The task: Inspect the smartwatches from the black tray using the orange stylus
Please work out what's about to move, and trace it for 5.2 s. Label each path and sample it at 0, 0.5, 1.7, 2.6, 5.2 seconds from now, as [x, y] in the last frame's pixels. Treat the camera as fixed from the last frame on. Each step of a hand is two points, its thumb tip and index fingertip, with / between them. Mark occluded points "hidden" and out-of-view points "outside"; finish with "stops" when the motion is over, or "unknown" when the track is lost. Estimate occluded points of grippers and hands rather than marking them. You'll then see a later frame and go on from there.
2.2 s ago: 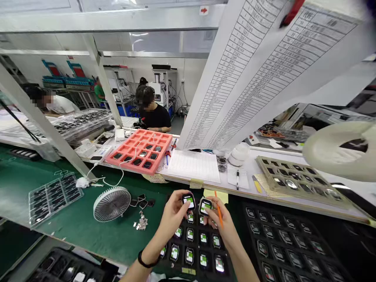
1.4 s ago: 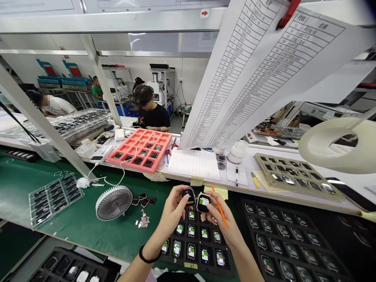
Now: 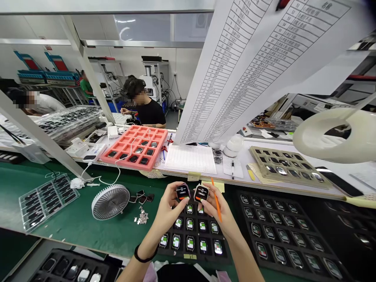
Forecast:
orange stylus: [217, 202] [218, 201] [216, 201] [219, 204] [221, 217]
purple smartwatch: [183, 192] [185, 194] [187, 200] [190, 199] [209, 220]
cream smartwatch: [201, 193] [203, 195] [202, 199] [205, 199] [202, 209]
left hand: [187, 196]/[183, 185] [181, 190]/[184, 188] [188, 194]/[186, 195] [194, 199]/[191, 193] unknown
right hand: [203, 199]/[202, 185] [206, 195]/[202, 187] [205, 193]/[201, 191] [206, 197]/[204, 191] [206, 204]/[202, 204]

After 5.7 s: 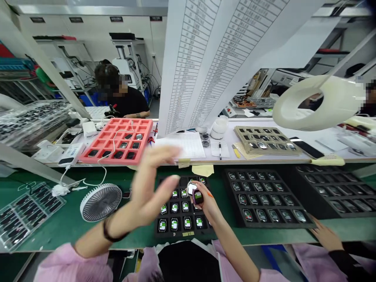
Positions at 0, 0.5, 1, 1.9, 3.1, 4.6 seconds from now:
orange stylus: [209, 193] [207, 191] [208, 191] [210, 186] stops
purple smartwatch: [198, 197] [199, 198] [198, 198] [183, 184] [187, 187] [187, 188]
cream smartwatch: [192, 189] [193, 186] [193, 185] [198, 181] [200, 186] [198, 185]
left hand: [174, 183]/[175, 164] [195, 202]/[198, 188] [197, 206]/[200, 192] [184, 184]/[183, 175] [186, 188]/[186, 178] [186, 187]/[187, 179]
right hand: [197, 185]/[193, 183] [198, 183]/[194, 180] [199, 182]/[195, 179] stops

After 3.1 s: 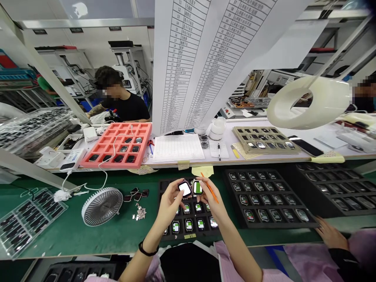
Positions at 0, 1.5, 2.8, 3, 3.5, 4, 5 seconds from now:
orange stylus: [210, 189] [209, 189] [211, 192] [211, 191] [207, 195] [210, 198] [219, 190]
purple smartwatch: [184, 189] [185, 189] [180, 194] [180, 193] [189, 195] [188, 197] [186, 195]
left hand: [184, 190]/[184, 180] [184, 188]/[185, 180] [179, 185]/[183, 187] [180, 188]/[182, 183] [186, 198]/[194, 186] [191, 200]/[195, 188] [191, 198]/[192, 184]
right hand: [200, 182]/[195, 181] [199, 185]/[195, 178] [199, 185]/[194, 179] [200, 185]/[195, 179] [196, 188]/[190, 182] [194, 197]/[188, 188] [221, 182]/[206, 178]

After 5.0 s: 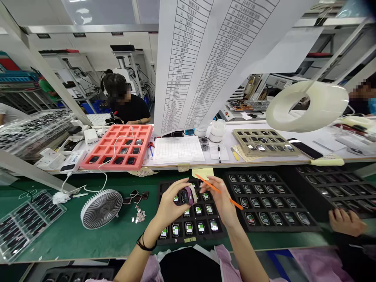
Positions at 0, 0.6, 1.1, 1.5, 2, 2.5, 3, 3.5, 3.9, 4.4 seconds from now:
orange stylus: [219, 192] [229, 207] [231, 208] [230, 207] [230, 207] [229, 209] [228, 208] [226, 207] [209, 200] [205, 206]
purple smartwatch: [186, 197] [189, 198] [189, 197] [189, 197] [189, 197] [189, 198] [189, 198] [189, 197] [178, 185] [182, 193]
cream smartwatch: [193, 194] [195, 195] [195, 195] [195, 195] [195, 195] [195, 195] [195, 195] [194, 195] [186, 187] [188, 193]
left hand: [191, 201]/[192, 186] [192, 202]/[194, 186] [193, 203]/[193, 187] [194, 203]/[194, 186] [193, 203]/[193, 186] [193, 203]/[194, 185] [193, 203]/[194, 186] [193, 202]/[193, 186] [185, 188]/[188, 185] [186, 193]/[192, 193]
right hand: [221, 184]/[206, 180] [227, 194]/[211, 206] [229, 194]/[213, 206] [231, 194]/[214, 206] [228, 194]/[212, 205] [226, 197]/[211, 209] [225, 196]/[210, 209] [226, 194]/[209, 203] [193, 200]/[199, 203] [193, 201]/[195, 212]

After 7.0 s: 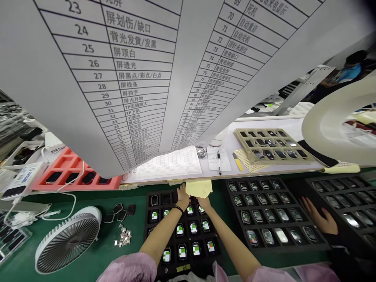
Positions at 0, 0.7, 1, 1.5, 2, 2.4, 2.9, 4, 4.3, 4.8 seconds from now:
orange stylus: hidden [209, 220] [221, 238] [233, 278] [233, 281] [234, 280] outside [230, 280] [232, 281] [225, 272]
purple smartwatch: [187, 203] [186, 221] [188, 240] [183, 268] [183, 272] [182, 276] outside [174, 267] [177, 273] [177, 255]
pale pink smartwatch: hidden [199, 217] [202, 232] [204, 255] [206, 255] [208, 253] [218, 273] [202, 255] [204, 258] [202, 247]
right hand: [193, 187]/[193, 185] [199, 222]/[198, 211] [208, 232]/[201, 225] [216, 276]/[205, 248] [212, 277]/[204, 252] outside/[208, 249] outside/[214, 262] [208, 281]/[203, 253] [211, 274]/[203, 255] [202, 277]/[203, 244]

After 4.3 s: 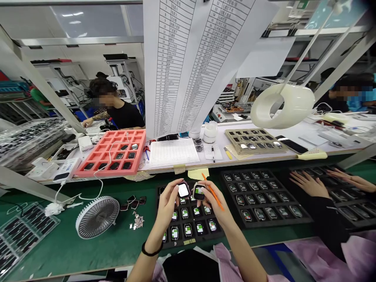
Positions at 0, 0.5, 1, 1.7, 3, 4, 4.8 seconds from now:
orange stylus: [213, 192] [210, 191] [213, 191] [212, 191] [213, 190] [213, 189] [204, 195]
purple smartwatch: [183, 190] [183, 186] [184, 194] [183, 195] [185, 187] [185, 186] [191, 194]
left hand: [178, 186]/[183, 180] [185, 190]/[181, 176] [185, 189]/[186, 186] [184, 187]/[186, 188] [187, 188]/[185, 178] [189, 189]/[185, 176] [190, 196]/[197, 183]
right hand: [202, 188]/[198, 186] [197, 193]/[198, 182] [200, 187]/[198, 185] [199, 187]/[198, 187] [197, 192]/[199, 183] [202, 188]/[199, 181] [195, 192]/[194, 180]

